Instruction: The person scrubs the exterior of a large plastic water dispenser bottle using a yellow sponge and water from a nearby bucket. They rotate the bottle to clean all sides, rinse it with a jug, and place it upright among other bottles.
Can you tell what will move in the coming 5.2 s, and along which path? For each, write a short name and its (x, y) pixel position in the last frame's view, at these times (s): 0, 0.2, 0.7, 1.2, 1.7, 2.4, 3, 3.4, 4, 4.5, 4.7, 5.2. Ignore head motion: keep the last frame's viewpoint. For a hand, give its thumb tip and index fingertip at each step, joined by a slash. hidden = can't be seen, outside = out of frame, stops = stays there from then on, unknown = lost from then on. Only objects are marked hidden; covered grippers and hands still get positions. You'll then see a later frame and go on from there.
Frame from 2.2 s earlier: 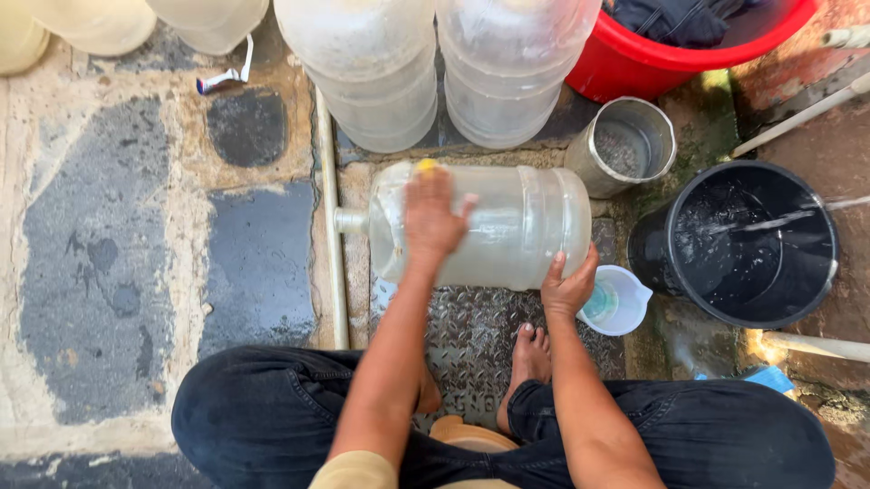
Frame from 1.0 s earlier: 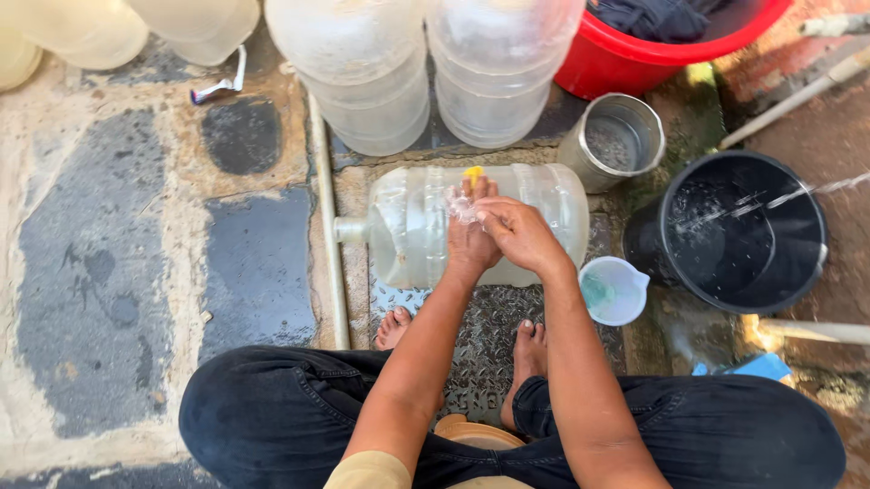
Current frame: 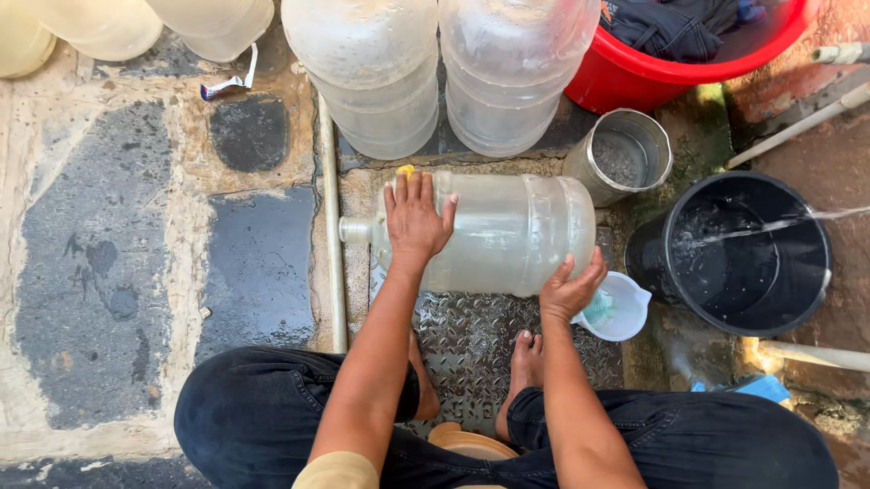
large clear plastic water bottle: (478, 234) (473, 220) (473, 209) (473, 221) (476, 223) (469, 212) (471, 230) (468, 229) (477, 235) (474, 228) (471, 229) (479, 230)
yellow sponge: (405, 171) (521, 180) (444, 162) (470, 172) (409, 167) (476, 167) (440, 174) (459, 179) (451, 181) (456, 170) (405, 174) (550, 200)
white plastic jug: (614, 306) (614, 306) (614, 306) (605, 248) (756, 201) (725, 238) (625, 235) (600, 272) (617, 288) stops
left hand: (461, 201)/(429, 174) (556, 237)/(529, 188) (482, 206)/(459, 172) (517, 215)/(492, 178) (461, 190)/(429, 166) (506, 209)/(493, 175) (487, 205)/(458, 172) (483, 218)/(471, 187) (493, 215)/(469, 188) (502, 199)/(464, 166) (458, 198)/(419, 175) (538, 237)/(556, 217)
right hand: (569, 257)/(598, 252) (552, 260)/(588, 255) (626, 311)/(653, 329) (620, 249)/(624, 219) (779, 222)/(790, 184) (758, 243)/(774, 227) (659, 243)/(672, 215) (609, 290)/(625, 278) (562, 213)/(587, 224) (552, 259)/(584, 253) (550, 259)/(581, 251) (616, 272)/(609, 276)

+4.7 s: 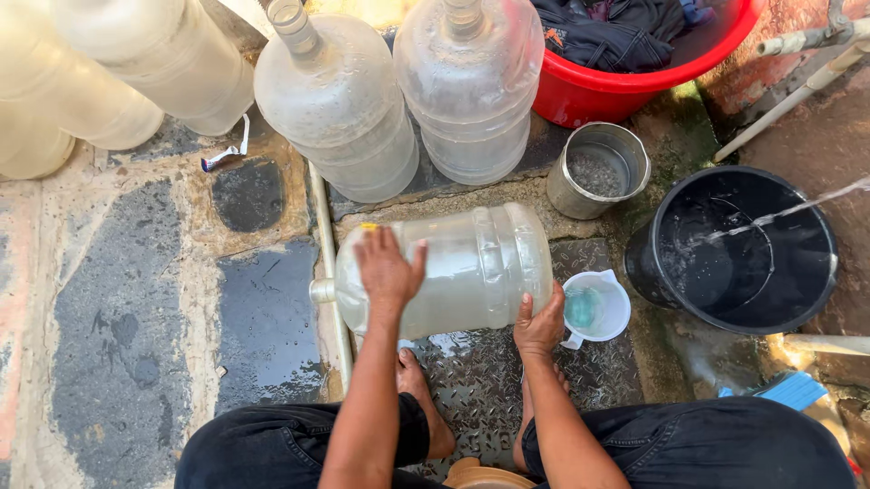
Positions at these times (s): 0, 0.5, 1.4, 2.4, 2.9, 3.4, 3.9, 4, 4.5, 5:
large clear plastic water bottle: (442, 272) (443, 274) (422, 278) (430, 271) (428, 269) (427, 254) (469, 269) (474, 269) (481, 237) (482, 239)
yellow sponge: (370, 227) (510, 237) (522, 228) (533, 254) (538, 267) (426, 156) (500, 181) (504, 180) (573, 298) (545, 217)
left hand: (423, 243)/(385, 225) (503, 274)/(517, 253) (435, 279)/(419, 255) (461, 350)/(444, 317) (309, 283)/(305, 294) (374, 213)/(333, 189) (512, 244)/(481, 192) (518, 236)/(489, 185) (517, 225)/(482, 174) (505, 229)/(476, 182)
right hand: (523, 292)/(555, 280) (600, 293)/(595, 297) (477, 239)/(508, 212) (508, 226)/(543, 217) (514, 266)/(546, 250) (434, 184)/(427, 163) (502, 231)/(501, 181) (516, 221)/(503, 193) (578, 300)/(578, 295) (547, 249)/(549, 243)

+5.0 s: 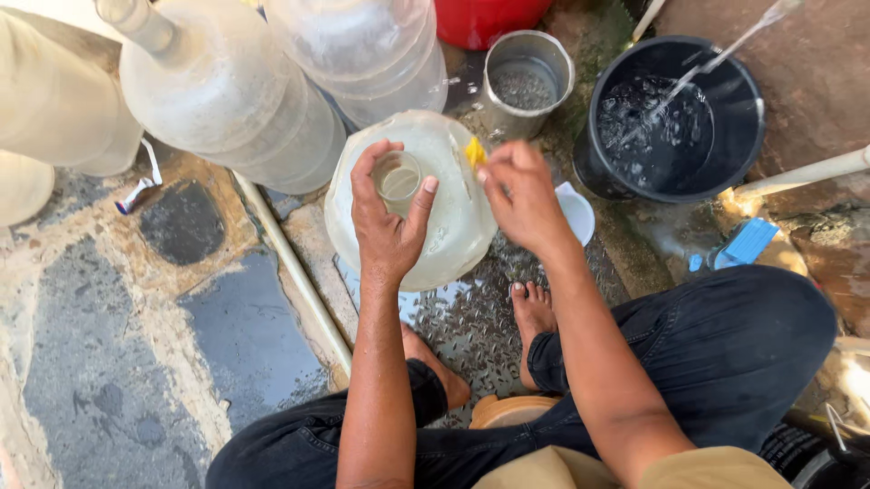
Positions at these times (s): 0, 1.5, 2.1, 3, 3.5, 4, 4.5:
large clear plastic water bottle: (412, 201) (405, 208) (411, 202) (411, 190) (388, 210) (395, 221) (423, 233)
yellow sponge: (474, 152) (396, 105) (426, 98) (439, 174) (456, 231) (342, 182) (460, 140)
left hand: (432, 182)/(381, 144) (426, 177)/(376, 144) (441, 193)/(415, 148) (432, 176)/(393, 144) (344, 216)/(303, 192) (359, 228)/(317, 201) (430, 227)/(414, 194)
right hand: (488, 184)/(488, 176) (401, 130)/(391, 107) (435, 121)/(429, 96) (439, 212)/(442, 160) (466, 247)/(454, 212) (369, 214)/(355, 183) (472, 152)/(471, 145)

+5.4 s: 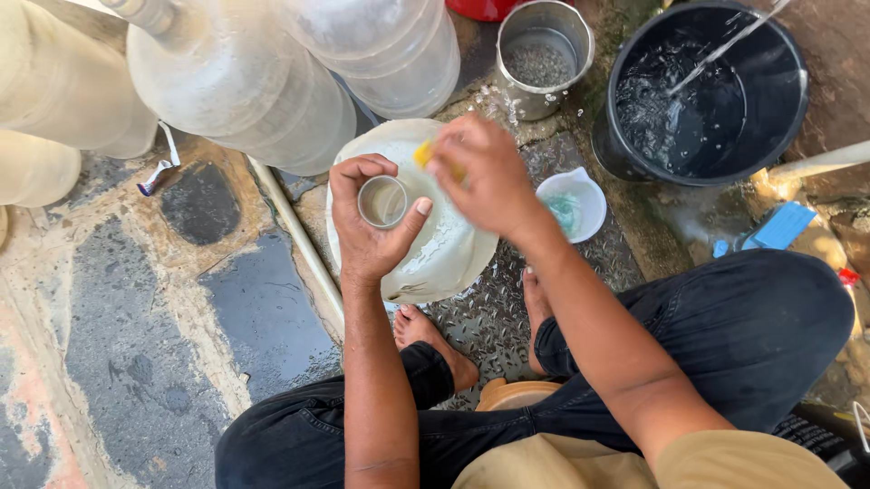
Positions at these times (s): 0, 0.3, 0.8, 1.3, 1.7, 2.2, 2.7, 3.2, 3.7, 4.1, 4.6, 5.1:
large clear plastic water bottle: (412, 212) (405, 211) (400, 188) (382, 198) (382, 194) (417, 158) (431, 124) (423, 133) (421, 161) (407, 164) (383, 173) (379, 168)
yellow sponge: (430, 156) (533, 176) (551, 264) (568, 218) (617, 86) hidden hidden hidden outside outside (537, 87) (427, 194)
white plastic jug: (570, 206) (570, 206) (567, 207) (555, 200) (454, 113) outside (715, 107) (654, 72) (537, 2) (540, 5) (707, 164) (707, 164)
left hand: (427, 200)/(379, 171) (415, 197)/(375, 171) (413, 158)/(369, 138) (409, 167)/(362, 143) (428, 127)/(380, 100) (529, 50)/(482, 20) (497, 61)/(451, 40) (496, 69)/(453, 44) (534, 78)/(489, 44) (505, 70)/(466, 43) (394, 95)/(363, 94) (402, 114)/(358, 107)
right hand: (440, 167)/(442, 157) (534, 172)/(529, 171) (584, 236)/(565, 242) (562, 206)/(557, 209) (541, 106)/outside (505, 36)/outside (669, 129)/(666, 110) (702, 66)/(708, 35) outside (586, 3)/outside (515, 75)/(508, 67) (434, 201)/(422, 158)

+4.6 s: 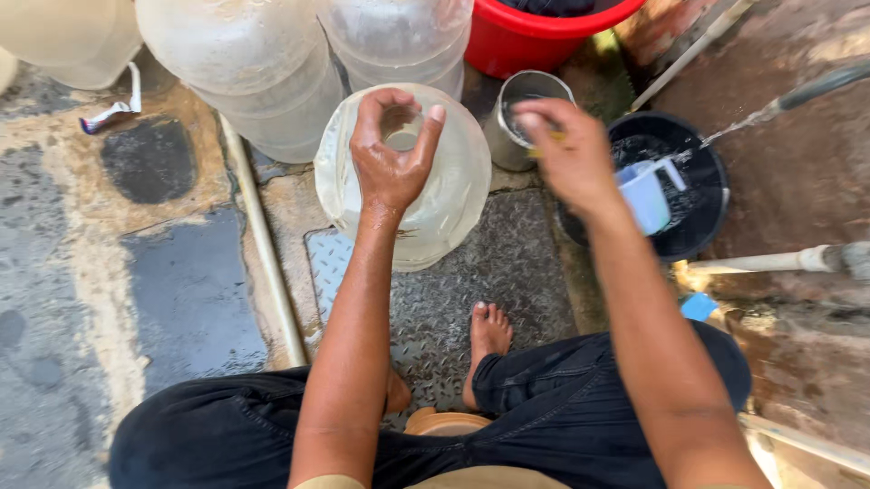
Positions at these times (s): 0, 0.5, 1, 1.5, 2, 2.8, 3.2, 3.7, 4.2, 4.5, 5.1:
large clear plastic water bottle: (402, 177) (402, 171) (391, 180) (483, 103) (516, 17) (373, 48) (329, 64) (383, 70) (395, 72) (411, 83) (408, 217)
yellow sponge: (546, 144) (433, 208) (506, 183) (624, 142) (850, 65) hidden hidden hidden hidden hidden (484, 103)
left hand: (436, 111)/(407, 101) (440, 130)/(400, 111) (387, 184)/(336, 149) (256, 226)/(240, 197) (437, 200)/(429, 173) (427, 191)/(414, 174) (420, 190)/(408, 174) (414, 187)/(403, 172) (411, 185)/(405, 172) (328, 202)/(335, 179) (339, 209)/(301, 143)
right hand: (531, 128)/(526, 120) (438, 216)/(437, 175) (485, 214)/(466, 213) outside/(738, 5) outside (455, 169)/(432, 167) (447, 168)/(426, 166) (446, 171)/(428, 166) (442, 185)/(425, 179) (532, 155)/(511, 145) (517, 125)/(500, 88)

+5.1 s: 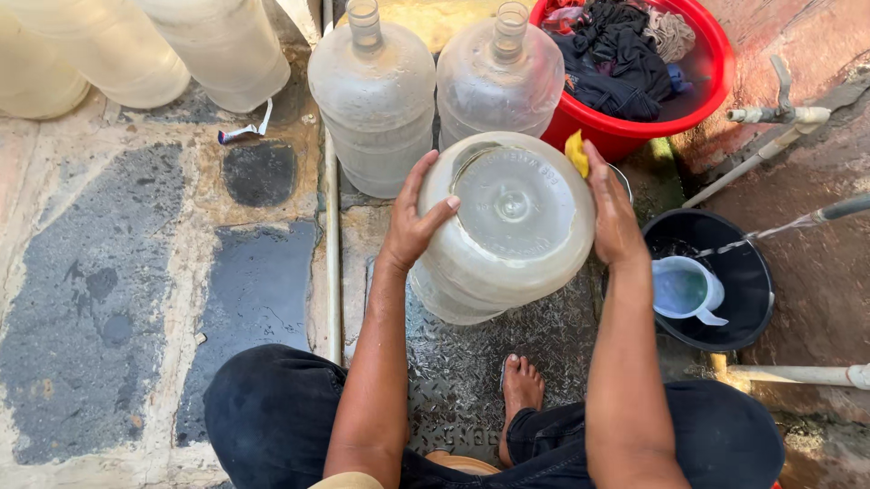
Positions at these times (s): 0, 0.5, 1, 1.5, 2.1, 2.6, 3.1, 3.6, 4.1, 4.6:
large clear plastic water bottle: (499, 225) (482, 219) (482, 207) (476, 205) (482, 201) (507, 197) (506, 199) (515, 192) (525, 191) (521, 187)
yellow sponge: (576, 152) (460, 181) (486, 131) (487, 181) (496, 197) (454, 153) (520, 110) (527, 134) (532, 110) (505, 170)
left hand: (453, 203)/(433, 154) (437, 192)/(421, 147) (436, 197)/(428, 150) (416, 188)/(412, 145) (438, 195)/(443, 171) (516, 257)/(501, 212) (512, 251)/(486, 215) (513, 240)/(494, 196) (547, 267)/(537, 214) (542, 259)/(526, 205)
right hand: (603, 167)/(588, 147) (469, 266)/(467, 195) (477, 194)/(485, 132) (487, 230)/(491, 187) (495, 193)/(502, 193) (489, 191)/(462, 168) (529, 152)/(524, 126) (535, 170)/(533, 147) (539, 143)/(531, 126) (531, 181)/(519, 189)

